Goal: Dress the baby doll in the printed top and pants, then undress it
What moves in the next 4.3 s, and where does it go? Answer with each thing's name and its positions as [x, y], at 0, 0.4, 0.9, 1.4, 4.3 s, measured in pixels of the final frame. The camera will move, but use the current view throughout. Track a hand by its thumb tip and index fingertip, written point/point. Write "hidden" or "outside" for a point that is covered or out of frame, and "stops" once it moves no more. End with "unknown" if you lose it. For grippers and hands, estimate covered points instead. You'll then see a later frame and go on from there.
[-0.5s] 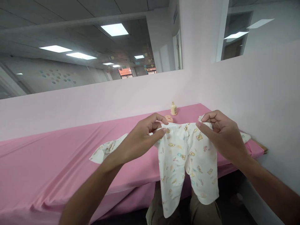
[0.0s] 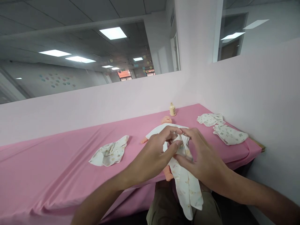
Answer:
white baby pants with colorful bear print: [185, 175] [186, 163] [183, 172] [164, 185] [108, 150]
left hand: [180, 141]/[184, 138] [180, 162]/[174, 138] [177, 176]/[177, 163] [167, 156]/[161, 164] [131, 143]/[128, 142]
right hand: [178, 153]/[177, 133] [185, 134]/[182, 125] [189, 117]/[190, 116] [177, 157]/[172, 152] [221, 142]/[221, 140]

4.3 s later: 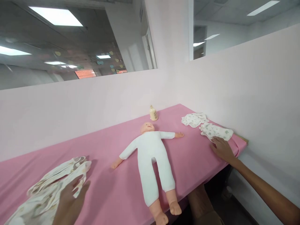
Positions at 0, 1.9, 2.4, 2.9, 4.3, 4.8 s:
white baby pants with colorful bear print: [45, 201] [31, 221] stops
white baby top with green print: [195, 119] [191, 120] [173, 114] [143, 130] [100, 202] outside
right hand: [212, 143]/[211, 141] [196, 123]/[195, 122] [175, 100]/[175, 102] [123, 97]/[131, 100] [137, 198]/[137, 164] [142, 168]/[148, 172]

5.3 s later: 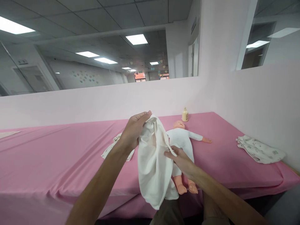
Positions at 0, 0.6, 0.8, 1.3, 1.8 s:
white baby top with green print: [155, 161] [163, 168] [162, 172] [171, 157] [180, 162]
left hand: [153, 112]/[151, 122] [162, 127]/[160, 127] [176, 131]/[174, 130] [166, 150]/[164, 151] [142, 158]/[150, 152]
right hand: [165, 152]/[164, 150] [181, 142]/[184, 130] [168, 149]/[168, 142] [197, 120]/[195, 124] [222, 133]/[219, 136]

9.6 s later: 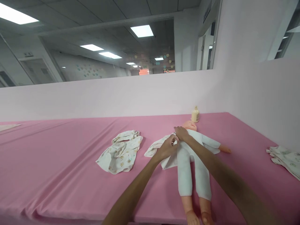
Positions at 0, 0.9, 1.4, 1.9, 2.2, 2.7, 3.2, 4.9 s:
white baby top with green print: [167, 156] [169, 142] [171, 139] [206, 147] [207, 149] [206, 154] [213, 153] [213, 143]
left hand: [177, 145]/[178, 143] [178, 147]/[178, 147] [210, 145]/[213, 139] [208, 137]/[208, 134] [213, 140]/[213, 138] [216, 148]/[215, 140] [209, 143]/[205, 137] [222, 131]/[216, 135]
right hand: [174, 136]/[174, 134] [207, 133]/[205, 135] [221, 156]/[222, 160] [223, 153]/[223, 155] [246, 142]/[244, 144] [213, 136]/[213, 134] [229, 139]/[232, 142] [220, 129]/[220, 128]

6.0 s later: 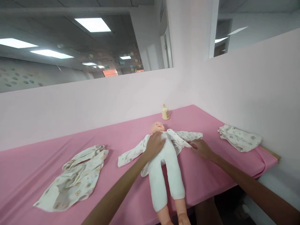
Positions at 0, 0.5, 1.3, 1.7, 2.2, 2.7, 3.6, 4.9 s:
white baby top with green print: [176, 140] [169, 142] [171, 150] [171, 150] [169, 146] [167, 148] [169, 150] [169, 151]
left hand: [164, 138]/[164, 135] [147, 156]/[146, 152] [151, 136]/[145, 140] [149, 137]/[145, 139] [150, 133]/[151, 134] [154, 133]/[157, 134] [156, 133]/[157, 133] [156, 134]/[155, 139]
right hand: [192, 147]/[194, 149] [170, 154]/[176, 158] [164, 135]/[163, 136] [166, 135]/[168, 136] unknown

